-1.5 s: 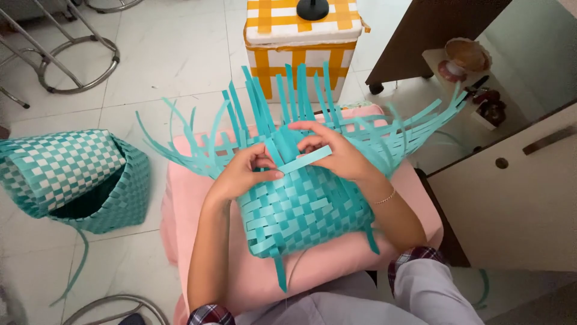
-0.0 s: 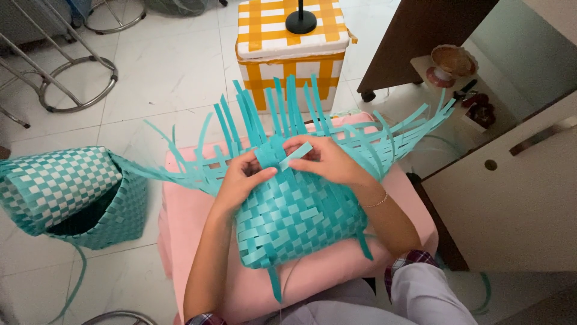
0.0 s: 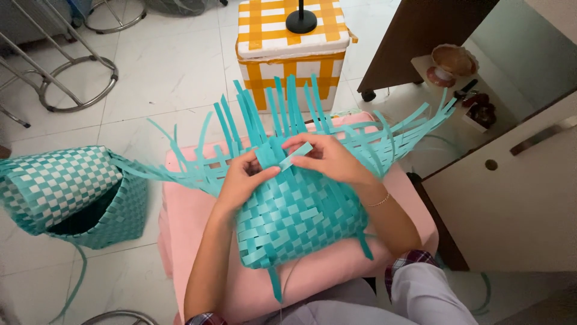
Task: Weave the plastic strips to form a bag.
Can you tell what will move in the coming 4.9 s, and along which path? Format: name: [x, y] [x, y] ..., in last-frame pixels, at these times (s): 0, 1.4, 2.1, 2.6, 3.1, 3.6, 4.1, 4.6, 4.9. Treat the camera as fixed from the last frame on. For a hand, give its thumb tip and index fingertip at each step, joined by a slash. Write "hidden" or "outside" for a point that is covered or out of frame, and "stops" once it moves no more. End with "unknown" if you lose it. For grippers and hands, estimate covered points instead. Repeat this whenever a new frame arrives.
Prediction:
left hand: [283, 170]/[277, 166] [280, 169]/[265, 157] [280, 172]/[266, 152] [279, 173]/[267, 147] [279, 169]/[267, 149] [275, 166]/[263, 148] [279, 172]/[264, 150] [271, 162]/[264, 152] [269, 165]/[257, 139]
right hand: [290, 160]/[284, 147] [301, 155]/[296, 151] [297, 163]/[291, 155] [296, 164]/[291, 160] [299, 170]/[309, 161] [308, 170]/[307, 164] [313, 160]/[303, 147] [308, 175]/[304, 173] [308, 175]/[304, 169]

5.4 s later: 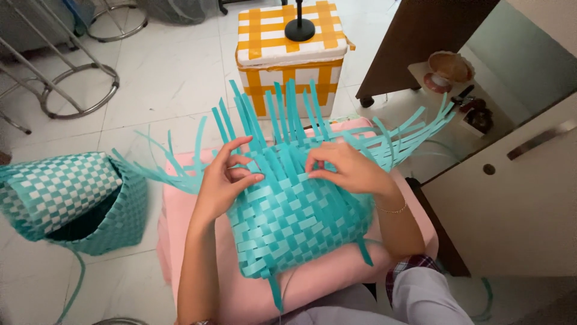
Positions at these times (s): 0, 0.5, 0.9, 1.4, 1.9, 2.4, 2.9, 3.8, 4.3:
left hand: [264, 180]/[249, 138] [261, 185]/[264, 164] [263, 200]/[271, 172] [261, 191]/[270, 177] [266, 194]/[273, 183] [266, 196]/[268, 192] [267, 201]/[273, 193] [249, 183]/[253, 164] [246, 194]/[255, 172]
right hand: [308, 175]/[310, 175] [313, 175]/[315, 178] [313, 172]/[315, 175] [311, 164]/[313, 171] [312, 170]/[314, 174] [310, 171]/[316, 176] [313, 175]/[319, 178] [317, 180]/[320, 179] [318, 181]/[323, 181]

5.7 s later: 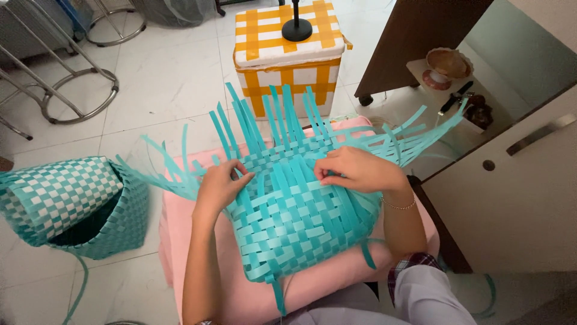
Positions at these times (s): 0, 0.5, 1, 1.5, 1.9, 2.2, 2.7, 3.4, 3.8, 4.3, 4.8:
left hand: [252, 176]/[247, 177] [260, 163]/[251, 176] [261, 173]/[257, 175] [278, 210]/[268, 201] [279, 211]/[268, 208] [276, 208]/[264, 211] [273, 186]/[269, 202] [268, 177]/[263, 165] [277, 177]/[268, 178] [283, 174]/[276, 152] [269, 178]/[261, 163]
right hand: [319, 183]/[327, 183] [319, 185]/[327, 183] [318, 186]/[327, 186] [318, 185]/[327, 185] [320, 189]/[328, 188] [320, 188]/[327, 188] [318, 187]/[323, 186] [320, 186]/[325, 187] [319, 190]/[326, 190] [316, 190]/[322, 192] [315, 186]/[316, 189]

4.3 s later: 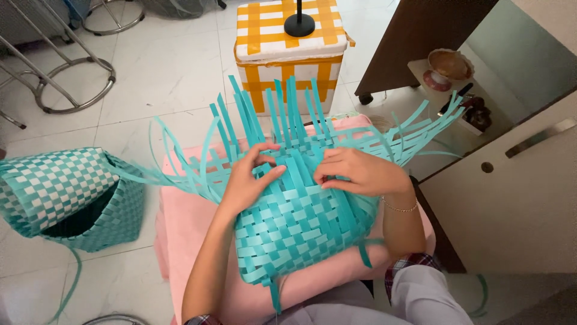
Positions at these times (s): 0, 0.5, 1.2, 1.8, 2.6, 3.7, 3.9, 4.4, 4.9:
left hand: [284, 170]/[278, 148] [270, 173]/[263, 158] [277, 165]/[276, 167] [297, 169]/[285, 149] [295, 175]/[294, 160] [309, 187]/[309, 188] [311, 187]/[311, 190] [310, 188]/[312, 188] [302, 176]/[301, 173]
right hand: [318, 186]/[324, 189] [317, 182]/[318, 185] [317, 184]/[320, 189] [318, 189]/[322, 192] [320, 179]/[316, 180] [314, 177]/[310, 177] [315, 180]/[305, 176] [313, 182]/[305, 170] [316, 184]/[313, 178]

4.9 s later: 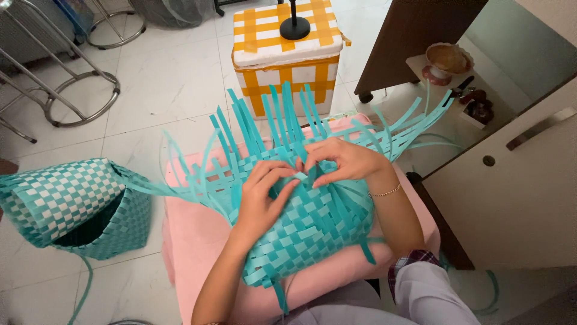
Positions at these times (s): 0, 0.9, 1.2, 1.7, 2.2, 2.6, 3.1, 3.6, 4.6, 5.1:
left hand: [298, 178]/[296, 175] [304, 186]/[302, 183] [302, 185]/[299, 168] [264, 160]/[259, 166] [254, 158]/[247, 171] [253, 161]/[245, 173] [267, 169]/[254, 180] [262, 168]/[257, 163] [257, 200]/[257, 214] [263, 202]/[256, 208]
right hand: [313, 185]/[309, 179] [318, 186]/[316, 178] [316, 183]/[321, 176] [316, 166]/[315, 172] [316, 169]/[320, 174] [317, 170]/[319, 172] [317, 178]/[317, 177] [320, 175]/[322, 174] stops

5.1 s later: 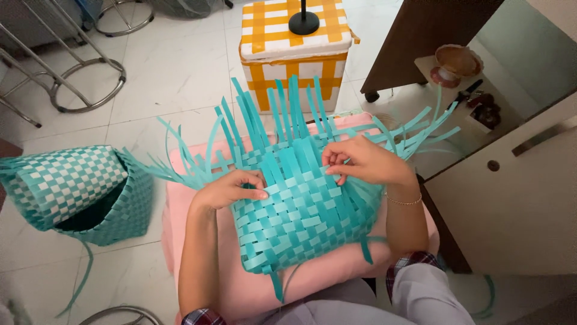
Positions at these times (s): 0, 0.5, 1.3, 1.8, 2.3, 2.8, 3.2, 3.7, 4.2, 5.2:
left hand: [268, 195]/[261, 201] [268, 198]/[256, 199] [262, 169]/[255, 170] [270, 169]/[266, 148] [275, 164]/[265, 139] [270, 158]/[258, 136] [284, 159]/[273, 158] [295, 167]/[282, 131] [298, 158]/[288, 134] [315, 148]/[311, 125]
right hand: [327, 171]/[329, 170] [327, 170]/[329, 168] [330, 170]/[332, 169] [325, 173]/[327, 172] [316, 171]/[315, 170] [319, 174]/[318, 174] [320, 174]/[319, 174] [323, 176]/[325, 176] [327, 177]/[329, 178] [324, 170]/[324, 170]

